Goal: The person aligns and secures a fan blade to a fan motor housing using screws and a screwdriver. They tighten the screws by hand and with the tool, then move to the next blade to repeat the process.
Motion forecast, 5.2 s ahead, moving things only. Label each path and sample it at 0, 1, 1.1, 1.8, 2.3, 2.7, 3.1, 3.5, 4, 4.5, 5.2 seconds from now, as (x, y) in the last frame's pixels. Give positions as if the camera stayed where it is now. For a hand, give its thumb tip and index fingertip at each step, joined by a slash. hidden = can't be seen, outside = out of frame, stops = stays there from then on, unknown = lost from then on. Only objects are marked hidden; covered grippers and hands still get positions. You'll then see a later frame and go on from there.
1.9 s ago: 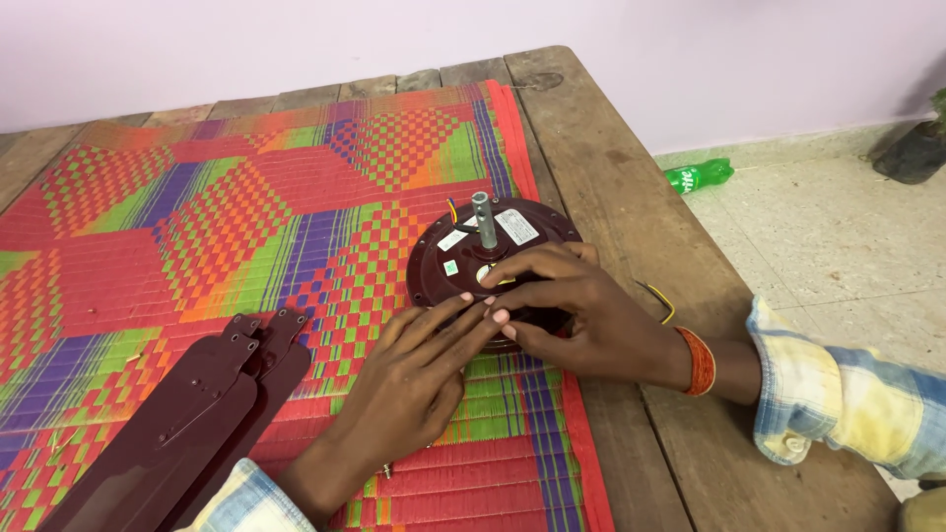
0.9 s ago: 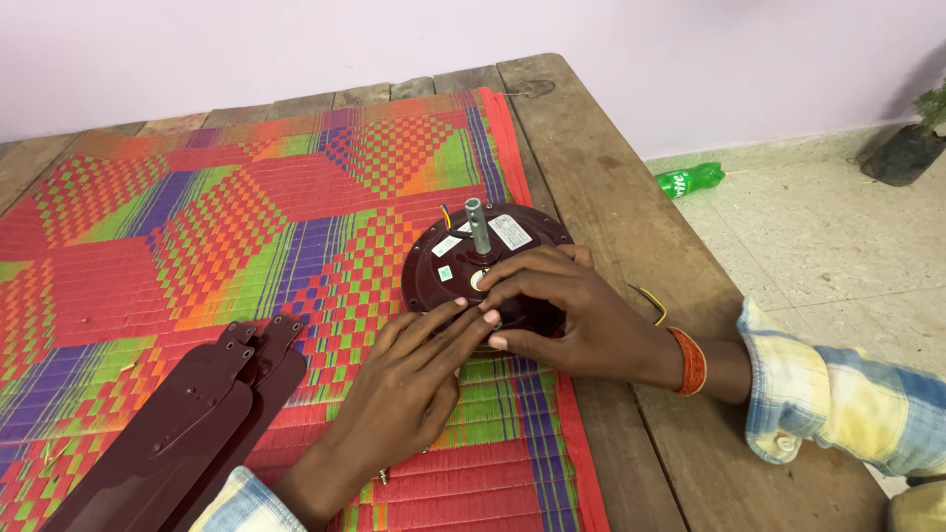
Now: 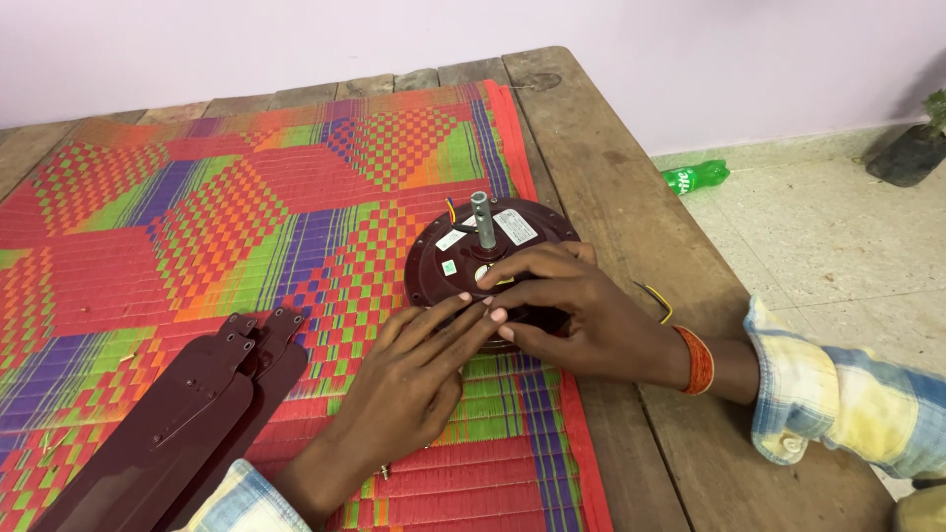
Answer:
left hand: (451, 366)/(494, 313) (452, 366)/(490, 305) (451, 367)/(491, 309) (452, 367)/(490, 309) (451, 364)/(491, 307) (450, 364)/(495, 312) (449, 364)/(494, 311) (450, 365)/(495, 312) (453, 365)/(494, 308) (463, 344)/(485, 307) (462, 348)/(491, 296)
right hand: (507, 335)/(491, 316) (506, 328)/(485, 316) (503, 336)/(488, 311) (504, 335)/(496, 311) (500, 336)/(487, 311) (501, 334)/(493, 314) (502, 334)/(492, 318) (498, 337)/(499, 315) (503, 340)/(497, 311) (499, 339)/(493, 317) (503, 336)/(503, 301)

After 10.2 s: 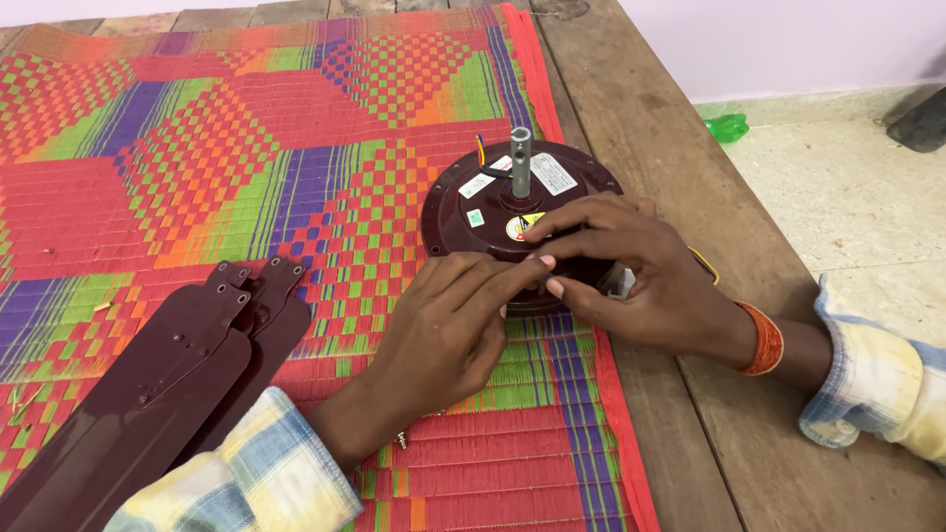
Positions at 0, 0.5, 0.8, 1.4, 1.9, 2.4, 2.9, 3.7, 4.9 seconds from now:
round maroon fan motor housing: (520, 219) (520, 219) (520, 219) (520, 219) (524, 221) (528, 221) (526, 225) (524, 231) (535, 234)
small blue-topped screwdriver: (544, 278) (542, 277) (551, 265) (570, 238) (574, 241) (577, 233) (578, 230) (583, 223) (583, 193)
left hand: (499, 313)/(539, 254) (497, 313)/(536, 256) (495, 312)/(538, 255) (498, 289)/(500, 215) (470, 265)/(440, 207) (509, 315)/(500, 259) (477, 262)/(452, 195) (484, 274)/(478, 230) (528, 239)/(514, 220)
right hand: (551, 294)/(538, 259) (544, 301)/(540, 263) (542, 296)/(540, 261) (590, 237)/(572, 210) (584, 238)/(570, 215) (591, 227)/(575, 209) (589, 224)/(579, 206) (597, 215)/(595, 194) (600, 188)/(600, 165)

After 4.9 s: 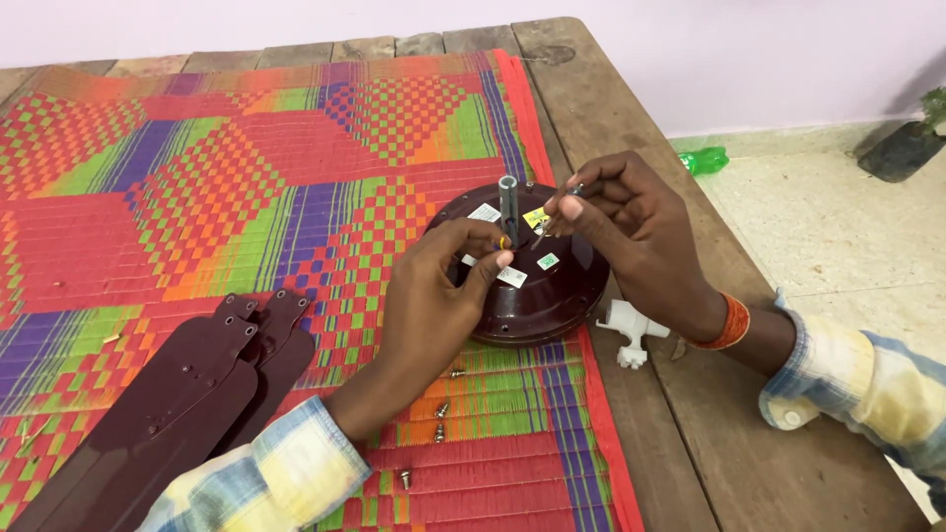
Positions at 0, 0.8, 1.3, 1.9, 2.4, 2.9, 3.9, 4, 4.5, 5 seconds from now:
small blue-topped screwdriver: (559, 211) (542, 222) hidden hidden hidden (482, 369) hidden hidden hidden hidden
maroon fan blade: (136, 429) (136, 429) (136, 429) (136, 429) (136, 429) (136, 429) (136, 429) (136, 429) outside outside
left hand: (511, 255)/(498, 238) (512, 255)/(513, 234) (505, 317)/(472, 229) (489, 377)/(447, 289) (477, 386)/(436, 298) (445, 397)/(394, 313) (235, 477)/(150, 407) (224, 482)/(143, 413) (205, 486)/(167, 421) (180, 523)/(187, 444)
right hand: (574, 207)/(574, 187) (540, 237)/(528, 217) (536, 264)/(530, 240) (514, 345)/(504, 316) (493, 373)/(481, 313) (444, 394)/(438, 271) (276, 441)/(245, 337) (275, 435)/(245, 340) (294, 403)/(260, 363) (322, 375)/(281, 351)

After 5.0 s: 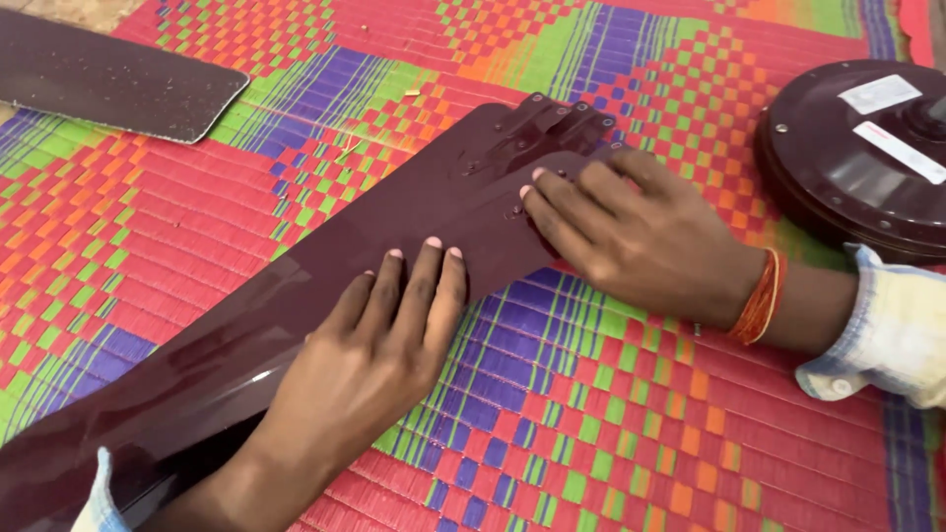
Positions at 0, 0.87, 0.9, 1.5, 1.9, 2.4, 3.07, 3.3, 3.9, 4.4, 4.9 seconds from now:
maroon fan blade: (310, 352) (579, 310) (589, 308) (742, 242) (759, 258) (662, 304) (601, 308) (602, 309) (656, 307) (658, 307) (671, 310)
left hand: (416, 320)/(439, 251) (599, 350)/(615, 276) (602, 349)/(620, 275) (642, 289)/(715, 218) (637, 300)/(707, 235) (591, 342)/(639, 275) (552, 347)/(585, 279) (592, 366)/(611, 282) (637, 345)/(664, 207) (643, 344)/(666, 206) (653, 347)/(666, 210)
right hand: (567, 230)/(538, 189) (802, 233)/(764, 202) (816, 226)/(775, 200) (859, 219)/(838, 180) (839, 249)/(816, 209) (766, 302)/(741, 251) (738, 325)/(702, 283) (733, 326)/(699, 282) (740, 331)/(715, 286) (784, 314)/(766, 280) (769, 330)/(765, 303)

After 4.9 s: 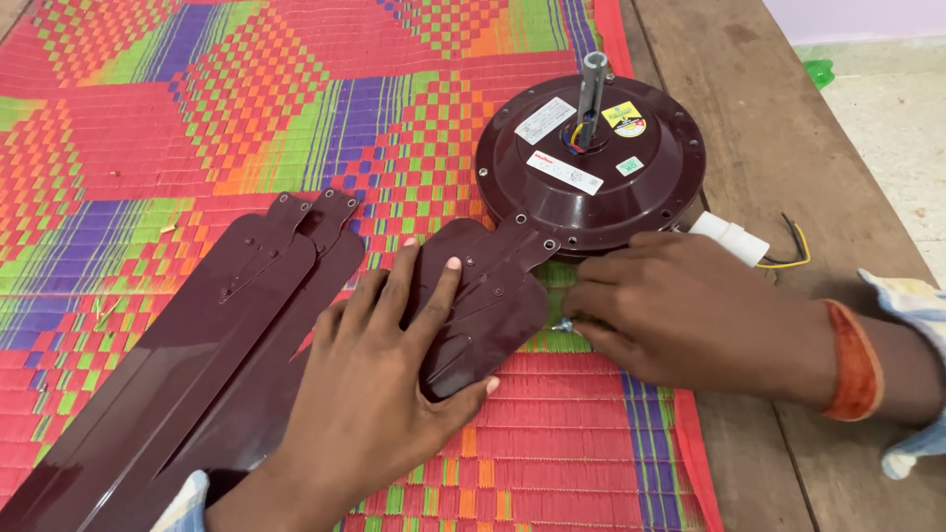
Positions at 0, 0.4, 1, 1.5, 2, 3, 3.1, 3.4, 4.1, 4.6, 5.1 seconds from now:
small blue-topped screwdriver: (565, 325) (578, 246) (566, 209) (564, 209) (562, 211) (552, 218) (553, 221) (547, 230) (546, 239) stops
maroon fan blade: (355, 406) (376, 417) (394, 429) (398, 430) (399, 432) (414, 437) (418, 438) (443, 442) (454, 441) (447, 442) (447, 444)
left hand: (484, 385)/(454, 253) (505, 404)/(450, 274) (527, 414)/(456, 277) (528, 415)/(460, 279) (534, 416)/(463, 280) (546, 419)/(468, 284) (545, 418)/(470, 286) (558, 425)/(489, 293) (474, 374)/(442, 289) (400, 344)/(436, 298) (413, 355)/(440, 322)
right hand: (580, 336)/(573, 310) (604, 274)/(566, 235) (577, 225)/(563, 189) (577, 225)/(560, 186) (574, 230)/(558, 187) (569, 239)/(550, 199) (568, 240)/(550, 202) (566, 247)/(547, 213) (566, 254)/(550, 224) stops

